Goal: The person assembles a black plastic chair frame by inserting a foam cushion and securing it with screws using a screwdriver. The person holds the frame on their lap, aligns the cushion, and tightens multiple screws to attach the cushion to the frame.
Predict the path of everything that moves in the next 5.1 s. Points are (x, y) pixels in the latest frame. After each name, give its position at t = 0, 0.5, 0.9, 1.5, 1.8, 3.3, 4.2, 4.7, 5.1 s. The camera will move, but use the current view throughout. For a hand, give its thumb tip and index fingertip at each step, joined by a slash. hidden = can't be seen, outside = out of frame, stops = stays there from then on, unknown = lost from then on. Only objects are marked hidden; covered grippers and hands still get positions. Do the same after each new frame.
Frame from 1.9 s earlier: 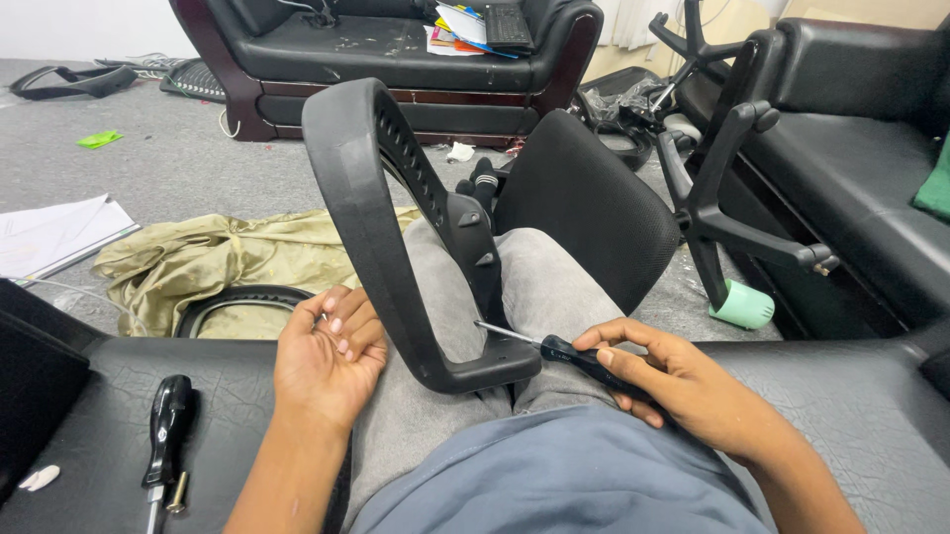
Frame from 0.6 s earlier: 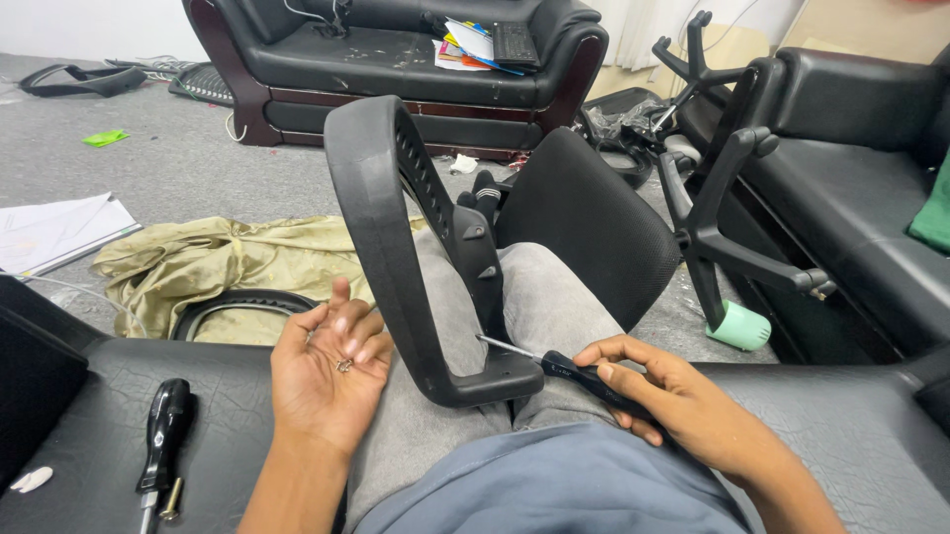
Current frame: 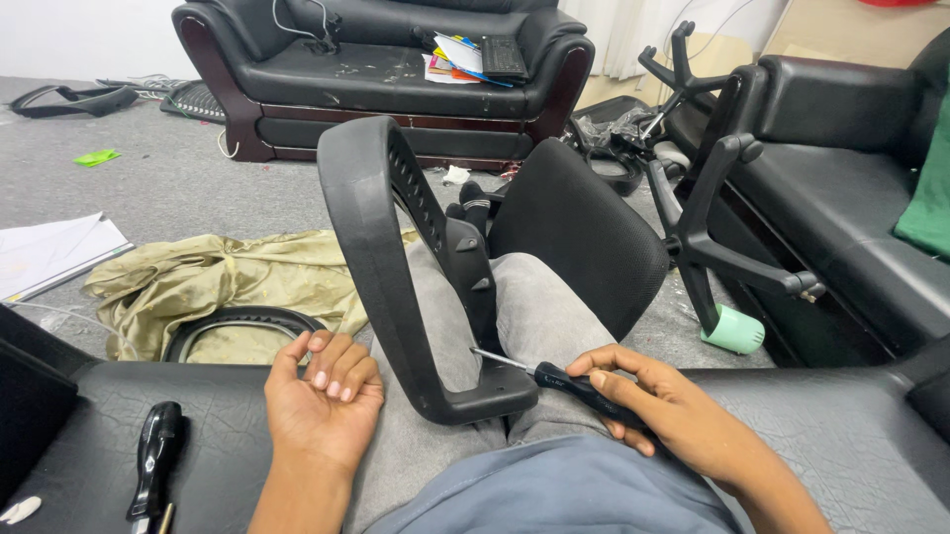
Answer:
black plastic chair armrest frame: (408, 267) (408, 267) (408, 267) (408, 267) (418, 266) (390, 264) stops
black-handled screwdriver: (566, 381) (571, 383) (571, 380) (571, 381) (569, 377) (534, 238) (527, 247) (521, 256) (522, 256)
left hand: (303, 332)/(310, 353) (328, 311)/(339, 339) (341, 303)/(368, 338) (364, 273)/(426, 302) (352, 175)/(426, 226) (444, 258)/(429, 257) stops
right hand: (590, 370)/(575, 376) (578, 417)/(577, 374) (576, 409)/(576, 376) (578, 412)/(580, 375) (580, 406)/(589, 376) (574, 219)/(579, 213) (576, 223)/(572, 238) (567, 237)/(576, 265) (568, 238)/(577, 266)

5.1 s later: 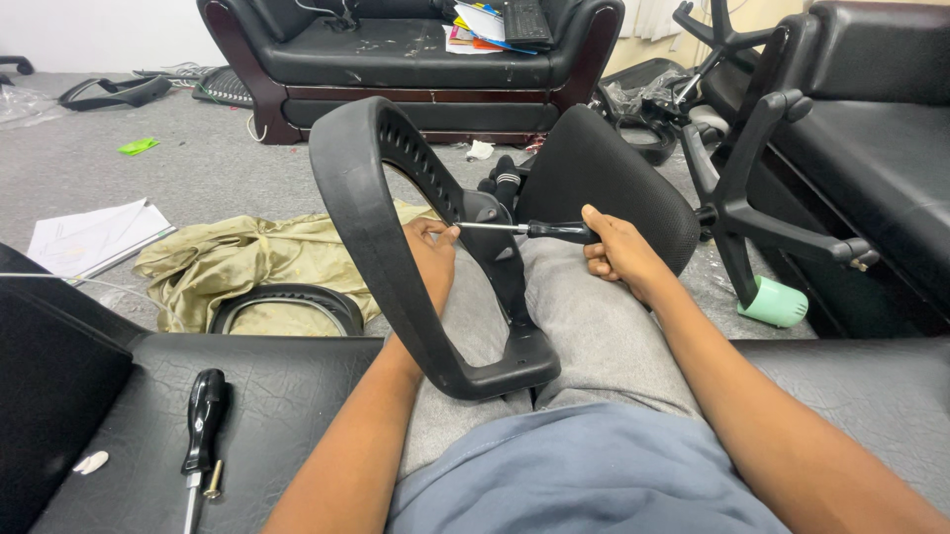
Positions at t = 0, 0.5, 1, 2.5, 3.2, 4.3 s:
black plastic chair armrest frame: (405, 248) (407, 253) (401, 254) (390, 261) (405, 272) (417, 278)
black-handled screwdriver: (539, 230) (543, 232) (538, 226) (597, 118) (608, 153) (619, 145)
left hand: (457, 231)/(446, 232) (467, 228)/(442, 235) (450, 212)/(439, 235) (450, 143)/(446, 178) (466, 156)/(479, 186) (472, 160)/(485, 189)
right hand: (587, 209)/(597, 239) (572, 254)/(561, 226) (574, 222)/(561, 228) (659, 69)/(663, 80) (658, 165)/(649, 128) (673, 74)/(698, 70)

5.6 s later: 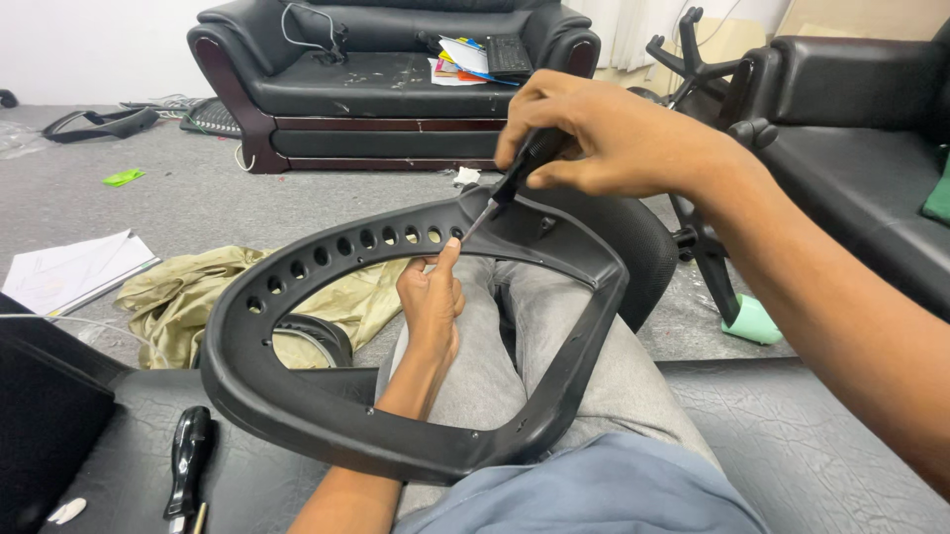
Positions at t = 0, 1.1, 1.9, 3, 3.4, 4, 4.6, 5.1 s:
black plastic chair armrest frame: (416, 334) (434, 335) (448, 331) (452, 332) (458, 332) stops
black-handled screwdriver: (512, 181) (499, 182) (498, 173) (497, 196) (579, 152) (502, 250) (494, 256) (482, 258)
left hand: (453, 244)/(444, 261) (435, 240)/(453, 280) (440, 253)/(446, 285) (463, 278)/(457, 281) (459, 256)/(459, 273) (453, 263)/(472, 280) stops
right hand: (511, 195)/(498, 163) (489, 184)/(484, 141) (465, 124)/(496, 103) (511, 197)/(484, 162) (578, 84)/(603, 31) (497, 273)/(496, 266) (483, 276)/(498, 276) (480, 278)/(494, 276)

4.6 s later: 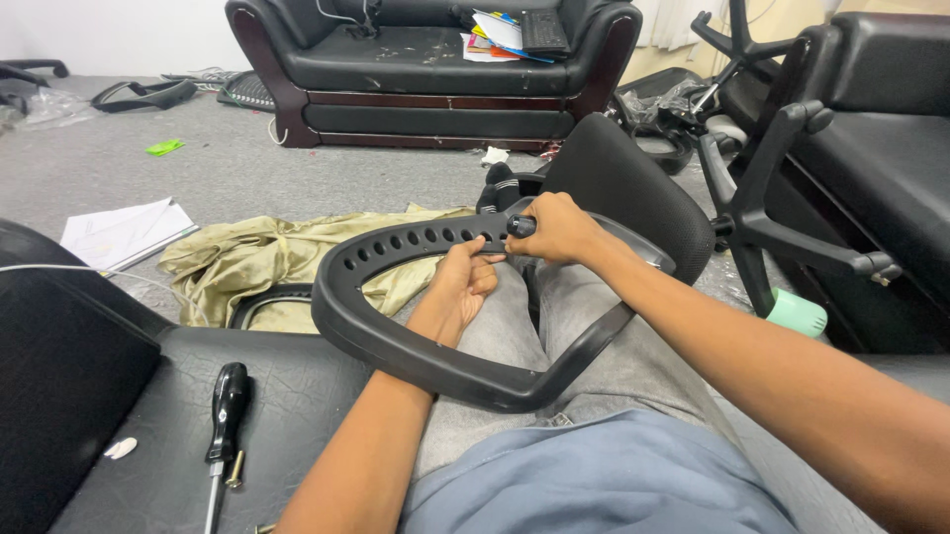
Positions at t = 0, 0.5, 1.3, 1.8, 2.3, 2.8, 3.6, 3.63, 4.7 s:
black-handled screwdriver: (521, 227) (509, 230) (575, 161) (593, 149) (580, 171) (578, 174) (589, 180) (587, 181) (571, 177)
right hand: (509, 246)/(524, 248) (505, 249)/(520, 248) (552, 150)/(569, 110) (619, 103)/(659, 66) (601, 130)/(635, 96) (598, 134)/(631, 103) (629, 174)/(599, 154) (626, 172)/(598, 147) (585, 122)/(603, 121)

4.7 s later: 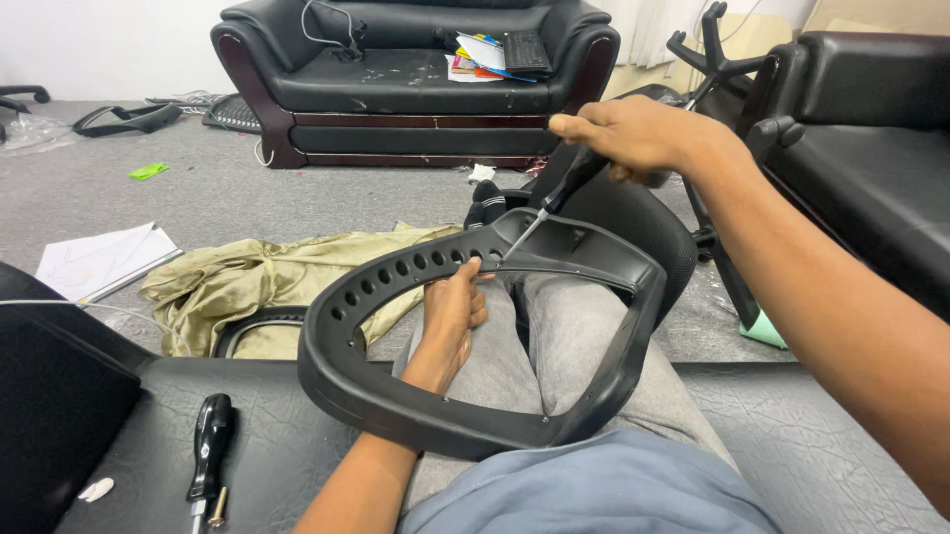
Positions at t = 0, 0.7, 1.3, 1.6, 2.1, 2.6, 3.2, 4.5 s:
black-handled screwdriver: (552, 202) (542, 199) (566, 194) (578, 219) (542, 245) (540, 239) stops
left hand: (474, 260)/(485, 275) (481, 269)/(484, 277) (502, 271)/(487, 271) (452, 246)/(469, 271) (441, 243)/(479, 279) (439, 244)/(473, 280) (438, 244)/(485, 280) (456, 255)/(482, 279)
right hand: (563, 149)/(581, 146) (544, 182)/(527, 140) (611, 144)/(599, 148) (622, 173)/(605, 181) (575, 196)/(563, 201) (567, 193)/(556, 196) (560, 195)/(550, 194) (549, 197)/(543, 193)

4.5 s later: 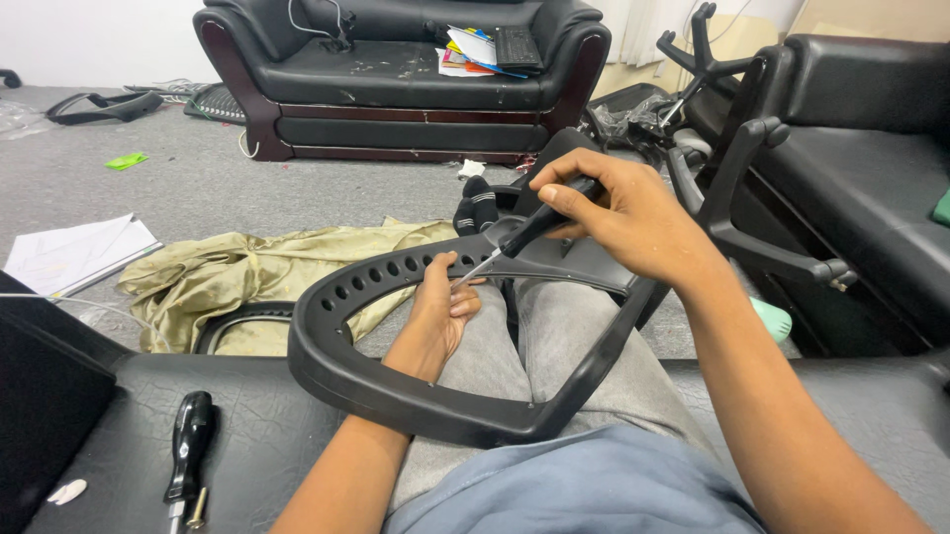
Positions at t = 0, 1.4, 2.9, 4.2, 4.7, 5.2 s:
black plastic chair armrest frame: (472, 329) (470, 329) (472, 324) (475, 324) (472, 324) (474, 374)
black-handled screwdriver: (525, 234) (523, 242) (650, 228) (586, 201) (589, 204) (676, 252)
left hand: (448, 251)/(473, 276) (435, 247)/(473, 276) (465, 257)/(473, 268) (448, 249)/(469, 275) (452, 257)/(478, 277) (457, 272)/(494, 320)
right hand: (542, 194)/(536, 190) (547, 204)/(539, 202) (681, 188)/(703, 182) (577, 148)/(610, 166) (575, 169)/(596, 170) (661, 201)/(679, 204)

